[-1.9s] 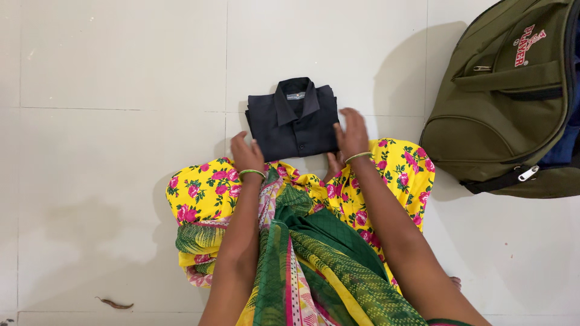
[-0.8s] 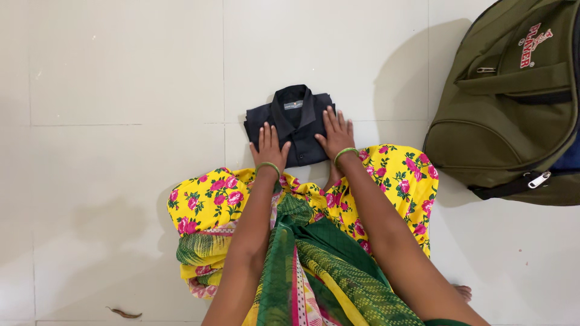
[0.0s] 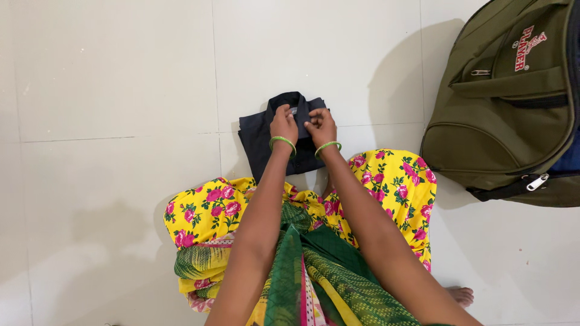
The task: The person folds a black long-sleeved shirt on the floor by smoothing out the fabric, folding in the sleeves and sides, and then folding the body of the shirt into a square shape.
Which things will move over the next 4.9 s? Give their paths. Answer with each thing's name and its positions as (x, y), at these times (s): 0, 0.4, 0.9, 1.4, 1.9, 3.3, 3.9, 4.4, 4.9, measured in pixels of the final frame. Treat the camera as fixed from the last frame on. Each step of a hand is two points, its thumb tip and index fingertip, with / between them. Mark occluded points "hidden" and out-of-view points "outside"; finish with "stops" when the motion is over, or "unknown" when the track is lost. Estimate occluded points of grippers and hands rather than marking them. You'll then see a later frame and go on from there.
left hand: (290, 113)/(289, 105) (296, 101)/(292, 107) (298, 103)/(295, 107) (297, 108)/(295, 110) (270, 132)/(260, 123) (237, 152)/(229, 147) (251, 128)/(246, 130) (252, 130)/(248, 130) (256, 130)/(248, 130)
right hand: (305, 125)/(311, 115) (301, 137)/(302, 114) (308, 113)/(311, 108) (307, 109)/(307, 113) (300, 140)/(312, 116) (343, 126)/(343, 121) (328, 116)/(333, 116) (325, 115)/(332, 111) (322, 115)/(328, 110)

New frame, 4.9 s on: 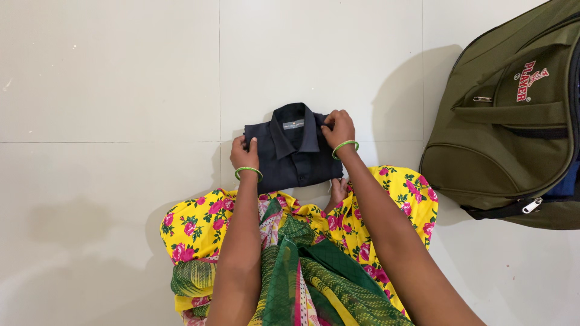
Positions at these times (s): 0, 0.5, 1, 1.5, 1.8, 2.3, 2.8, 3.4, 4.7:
black long-sleeved shirt: (294, 153) (295, 151) (295, 149) (299, 148) (297, 146) (301, 142) (297, 137) (298, 144) (298, 144)
left hand: (254, 138)/(246, 138) (248, 135)/(246, 138) (248, 134)/(244, 138) (246, 136)/(238, 135) (280, 151)/(269, 133) (281, 148)/(268, 124) (281, 155)/(261, 132) (273, 179)/(256, 156) (260, 178)/(251, 155)
right hand: (322, 127)/(329, 123) (328, 124)/(335, 115) (330, 122)/(340, 113) (341, 121)/(350, 113) (321, 142)/(325, 121) (324, 143)/(340, 116) (318, 156)/(330, 130) (337, 159)/(353, 138) (325, 172)/(339, 140)

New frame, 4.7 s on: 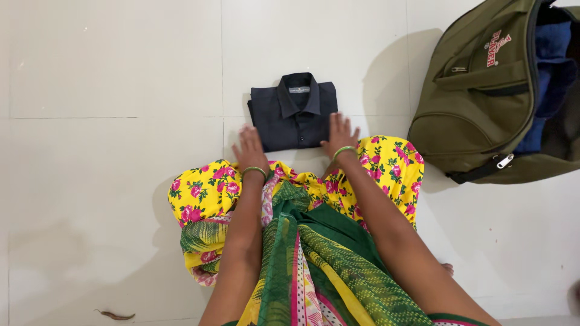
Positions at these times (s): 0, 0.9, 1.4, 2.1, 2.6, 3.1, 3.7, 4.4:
black long-sleeved shirt: (295, 116) (300, 120) (302, 117) (258, 94) (229, 22) (284, 102) (282, 88) (279, 83)
left hand: (261, 152)/(252, 129) (278, 153)/(264, 135) (277, 149)/(261, 131) (258, 119)/(230, 110) (206, 35)/(198, 33) (271, 153)/(258, 136) (247, 144)/(234, 108) (269, 137)/(261, 112)
right hand: (321, 145)/(333, 114) (312, 143)/(332, 116) (296, 135)/(304, 107) (227, 71)/(236, 66) outside (343, 120)/(347, 102) (345, 115)/(352, 94) (301, 99)/(298, 83)

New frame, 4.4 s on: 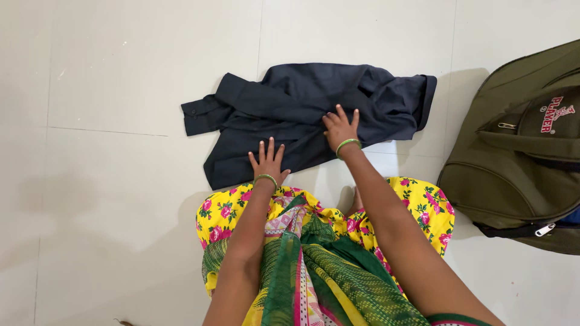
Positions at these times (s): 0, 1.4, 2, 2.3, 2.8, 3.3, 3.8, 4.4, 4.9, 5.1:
black long-sleeved shirt: (304, 118) (337, 141) (325, 127) (330, 110) (323, 105) (323, 108) (325, 109) (330, 106) (317, 100) (291, 111)
left hand: (289, 171)/(281, 144) (285, 161)/(282, 155) (287, 150)/(278, 111) (318, 162)/(290, 141) (259, 135)/(252, 116) (274, 152)/(262, 137) (267, 162)/(251, 132) (280, 120)/(281, 95) (264, 136)/(245, 102) (244, 173)/(213, 151)
right hand: (325, 134)/(323, 117) (415, 166)/(422, 153) (374, 142)/(393, 112) (361, 76)/(370, 46) (354, 143)/(373, 122) (340, 152)/(358, 129) (359, 163)/(376, 132) (323, 171)/(351, 145) (363, 162)/(382, 120) (355, 148)/(348, 112)

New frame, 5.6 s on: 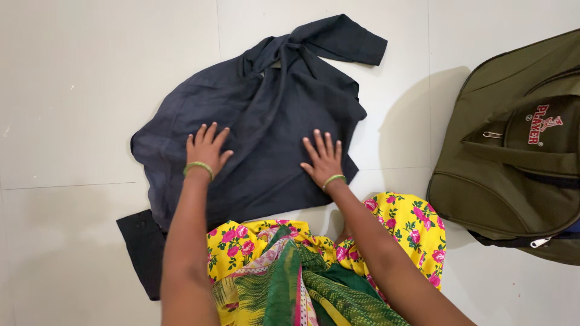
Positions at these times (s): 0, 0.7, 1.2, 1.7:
black long-sleeved shirt: (254, 140) (251, 146) (244, 145) (243, 148)
left hand: (228, 153)/(221, 130) (298, 181)/(293, 155) (300, 186)/(297, 161) (300, 187)/(298, 162)
right hand: (303, 164)/(307, 138) (368, 114)/(373, 114) (344, 101)/(344, 89) (352, 149)/(361, 145)

